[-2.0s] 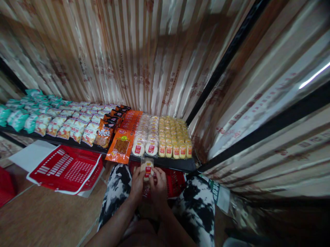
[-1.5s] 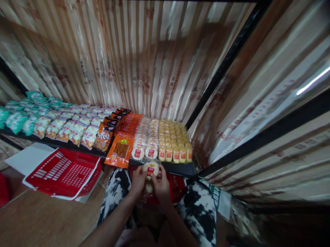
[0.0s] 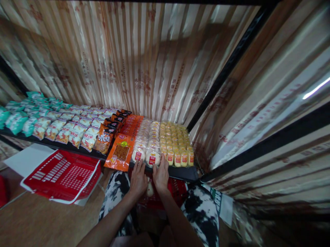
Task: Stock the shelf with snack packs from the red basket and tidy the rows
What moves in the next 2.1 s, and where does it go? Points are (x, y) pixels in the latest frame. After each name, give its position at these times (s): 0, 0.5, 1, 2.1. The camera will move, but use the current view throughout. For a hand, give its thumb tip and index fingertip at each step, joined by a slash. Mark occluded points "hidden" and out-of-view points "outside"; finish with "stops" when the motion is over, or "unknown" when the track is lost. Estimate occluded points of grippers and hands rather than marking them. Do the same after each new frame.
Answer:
left hand: (143, 176)/(146, 164) (143, 175)/(145, 165) (143, 175)/(145, 164) (141, 161)/(141, 153)
right hand: (156, 164)/(162, 153) (154, 171)/(153, 160) (153, 170)/(150, 159) (153, 166)/(150, 155)

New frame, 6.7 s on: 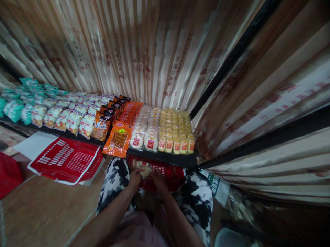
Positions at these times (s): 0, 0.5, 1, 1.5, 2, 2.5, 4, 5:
round white bun pack with red label: (146, 172) (148, 174) (147, 172) (145, 173) (144, 176) (141, 181) (149, 170) (151, 149)
left hand: (143, 176)/(144, 170) (145, 180)/(145, 174) (147, 176)/(147, 176) (145, 172)/(148, 173) (144, 173)/(145, 174) (144, 183)/(146, 184) (145, 170)/(146, 166) (145, 148)/(146, 144)
right hand: (150, 171)/(149, 168) (152, 175)/(150, 172) (148, 176)/(147, 169) (145, 178)/(143, 171) (147, 180)/(143, 174) (143, 181)/(140, 170) (154, 169)/(153, 166) (156, 155)/(157, 147)

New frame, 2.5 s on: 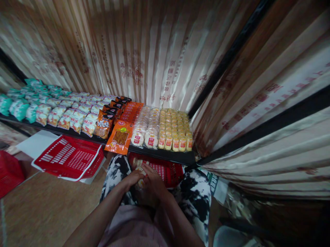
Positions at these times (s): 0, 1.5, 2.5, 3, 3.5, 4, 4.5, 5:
round white bun pack with red label: (142, 177) (150, 166) (151, 146) (152, 145) (151, 144) (151, 143) stops
left hand: (145, 178)/(147, 179) (146, 166)/(147, 163) (146, 146)/(147, 142) (147, 150)/(149, 142) (147, 152)/(151, 145) (142, 142)/(144, 135) (145, 141)/(143, 132) (146, 141)/(144, 132)
right hand: (144, 176)/(141, 167) (154, 165)/(153, 163) (156, 152)/(157, 145) (157, 151)/(158, 144) (153, 150)/(150, 145) (149, 149)/(149, 144) (149, 146)/(148, 143) (150, 146)/(148, 142)

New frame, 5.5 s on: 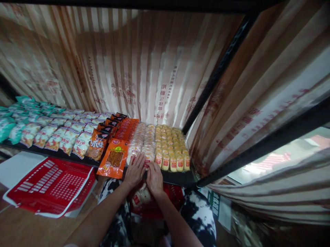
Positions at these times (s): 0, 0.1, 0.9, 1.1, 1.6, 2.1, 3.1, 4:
left hand: (144, 168)/(146, 158) (145, 168)/(146, 158) (146, 166)/(147, 155) (146, 165)/(147, 156) (146, 166)/(146, 157) (145, 166)/(148, 160) (145, 200)/(150, 189) (137, 188)/(136, 183)
right hand: (150, 169)/(146, 164) (152, 168)/(149, 162) (156, 167)/(156, 157) (154, 167)/(155, 156) (154, 167)/(156, 157) (154, 167)/(156, 157) (150, 197)/(147, 187) unknown

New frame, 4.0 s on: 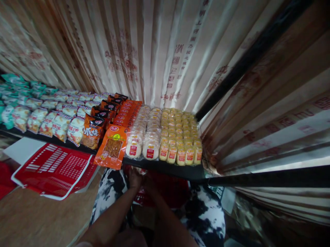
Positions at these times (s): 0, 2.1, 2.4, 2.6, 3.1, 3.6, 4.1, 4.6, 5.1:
round white bun pack with red label: hidden (145, 176) (145, 177) (144, 178) (142, 181) (142, 182) (139, 181) (134, 169) (131, 157)
left hand: (139, 174)/(138, 169) (146, 188)/(149, 181) (144, 187)/(146, 179) (141, 187)/(140, 176) (139, 189)/(136, 177) (136, 188)/(135, 179) (132, 187)/(130, 175) (128, 177)/(125, 165) (126, 169)/(123, 154)

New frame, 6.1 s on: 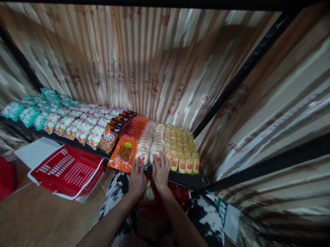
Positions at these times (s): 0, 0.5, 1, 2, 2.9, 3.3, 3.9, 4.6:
round white bun pack with red label: (142, 158) (143, 157) (144, 155) (145, 151) (145, 151) (144, 151) (143, 154) (143, 154)
left hand: (141, 174)/(143, 162) (143, 173)/(144, 160) (143, 170)/(145, 158) (143, 159)/(144, 147) (144, 158)/(145, 147) (145, 158)/(146, 149) (145, 179)/(147, 168) unknown
right hand: (155, 163)/(153, 156) (154, 164)/(153, 156) (154, 164)/(153, 156) (154, 159)/(152, 149) (154, 159)/(153, 149) (153, 160)/(152, 151) (149, 180)/(147, 170) (151, 173)/(151, 163)

